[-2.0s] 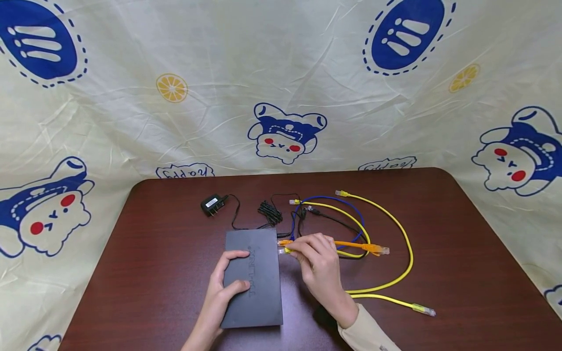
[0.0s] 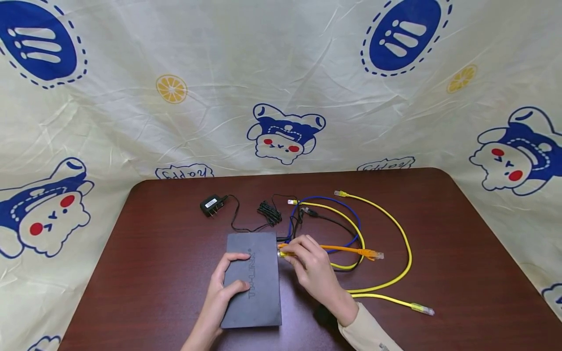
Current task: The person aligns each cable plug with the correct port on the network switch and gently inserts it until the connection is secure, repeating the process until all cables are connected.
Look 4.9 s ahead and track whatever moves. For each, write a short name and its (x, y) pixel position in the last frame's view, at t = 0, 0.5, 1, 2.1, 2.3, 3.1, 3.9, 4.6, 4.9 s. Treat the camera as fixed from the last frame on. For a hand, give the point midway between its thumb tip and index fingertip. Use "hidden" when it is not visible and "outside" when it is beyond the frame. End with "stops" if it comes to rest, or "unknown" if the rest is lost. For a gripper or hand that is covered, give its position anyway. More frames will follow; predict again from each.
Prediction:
right hand: (293, 253) (300, 245) (330, 229) (366, 216) (365, 216) (330, 242) (339, 237) (351, 229) (357, 224)

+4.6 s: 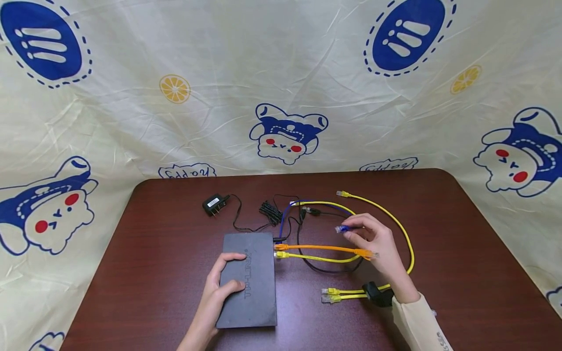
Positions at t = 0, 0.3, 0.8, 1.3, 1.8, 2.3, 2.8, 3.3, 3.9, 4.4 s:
blue ethernet cable: (339, 206) (339, 212) (351, 222) (373, 229) (390, 225) (369, 239) (364, 243) (353, 234) stops
right hand: (353, 229) (359, 224) (377, 216) (389, 211) (408, 206) (354, 237) (335, 250) (321, 254) (309, 256) (306, 256)

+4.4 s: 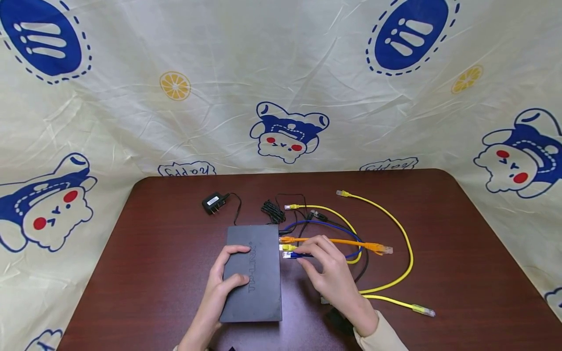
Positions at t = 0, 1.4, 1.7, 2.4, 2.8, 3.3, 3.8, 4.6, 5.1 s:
right hand: (306, 255) (304, 255) (305, 255) (305, 257) (304, 258) (306, 258) (319, 249) (375, 223) (380, 219)

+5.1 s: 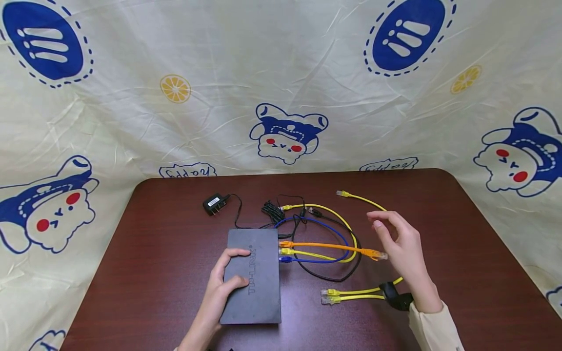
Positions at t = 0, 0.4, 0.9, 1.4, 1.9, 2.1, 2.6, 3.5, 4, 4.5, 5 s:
black ethernet cable: (342, 280) (342, 280) (342, 280) (342, 280) (340, 280) (340, 280) (340, 282) (346, 280) (358, 277) (365, 277) (374, 280)
right hand: (380, 218) (369, 221) (358, 226) (355, 227) (351, 226) (350, 225) (348, 226) (360, 222) (368, 217) (372, 214) (370, 210)

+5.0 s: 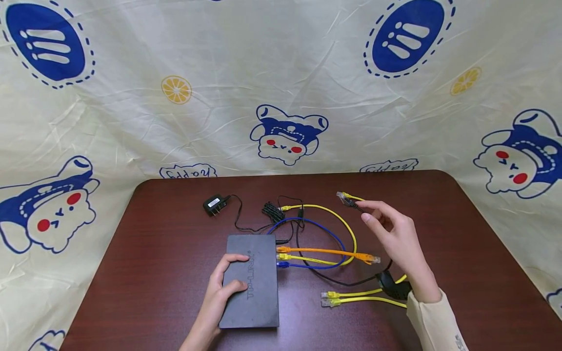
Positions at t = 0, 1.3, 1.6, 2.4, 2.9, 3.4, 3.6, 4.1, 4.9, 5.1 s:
dark gray network switch: (250, 281) (251, 280) (251, 279) (247, 277) (248, 273) (250, 270) stops
black ethernet cable: (371, 278) (362, 274) (362, 274) (422, 346) (399, 339) (327, 346) (315, 345) (380, 287) (369, 287) (369, 287)
left hand: (258, 269) (259, 267) (259, 267) (254, 265) (255, 262) (257, 259) stops
right hand: (370, 211) (348, 226) (350, 226) (412, 210) (369, 229) (342, 245) (334, 249) (320, 254) (306, 257) (304, 258)

